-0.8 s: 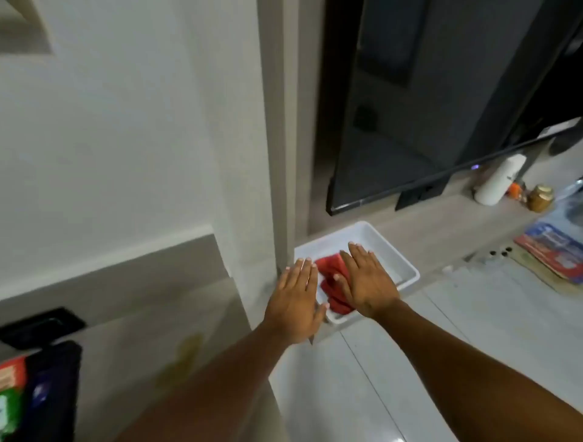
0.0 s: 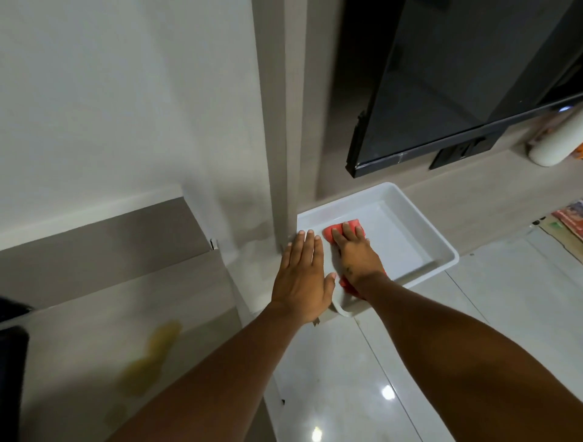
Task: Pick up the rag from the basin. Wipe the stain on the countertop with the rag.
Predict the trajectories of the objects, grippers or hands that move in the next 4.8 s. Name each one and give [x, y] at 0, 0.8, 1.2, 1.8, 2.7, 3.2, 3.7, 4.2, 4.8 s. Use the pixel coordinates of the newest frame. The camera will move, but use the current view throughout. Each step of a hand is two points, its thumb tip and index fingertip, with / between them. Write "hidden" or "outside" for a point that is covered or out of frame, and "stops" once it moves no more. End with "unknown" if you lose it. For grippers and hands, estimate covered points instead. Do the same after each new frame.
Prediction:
red rag: [346, 255] [229, 428] outside outside [203, 367] [179, 341] [174, 349] [149, 356] [135, 361]
left hand: [333, 271]/[318, 236] outside/[150, 388] outside outside outside outside outside stops
right hand: [334, 265]/[335, 225] [232, 414]/[212, 357] outside [200, 426]/[211, 381] [187, 360]/[196, 326] [164, 336]/[162, 306] [161, 341]/[153, 320] [132, 358]/[127, 344] [125, 362]/[110, 350]

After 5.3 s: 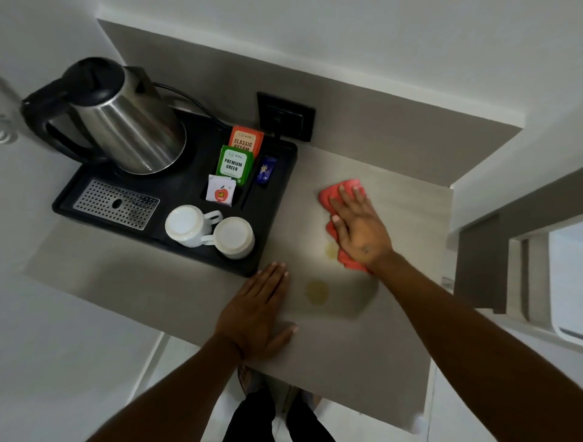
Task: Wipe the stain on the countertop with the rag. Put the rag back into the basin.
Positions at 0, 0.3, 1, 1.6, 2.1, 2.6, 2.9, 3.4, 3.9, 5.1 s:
red rag: [345, 223] [379, 221] [374, 225] [391, 279] [353, 334] [295, 341] [347, 331] [339, 363] [343, 360] outside
left hand: [295, 324]/[286, 271] [295, 323]/[285, 270] [295, 324]/[283, 270] [292, 322]/[278, 272] [271, 340]/[264, 287] [243, 320]/[252, 283] [242, 317]/[255, 282] [242, 310]/[255, 278] [237, 316]/[247, 285] [579, 304]/outside
right hand: [339, 217]/[336, 196] [374, 211]/[368, 193] [364, 215]/[362, 201] [381, 259]/[382, 242] [343, 323]/[342, 300] [282, 335]/[283, 309] [337, 311]/[342, 289] [326, 346]/[327, 322] [334, 348]/[333, 324] outside

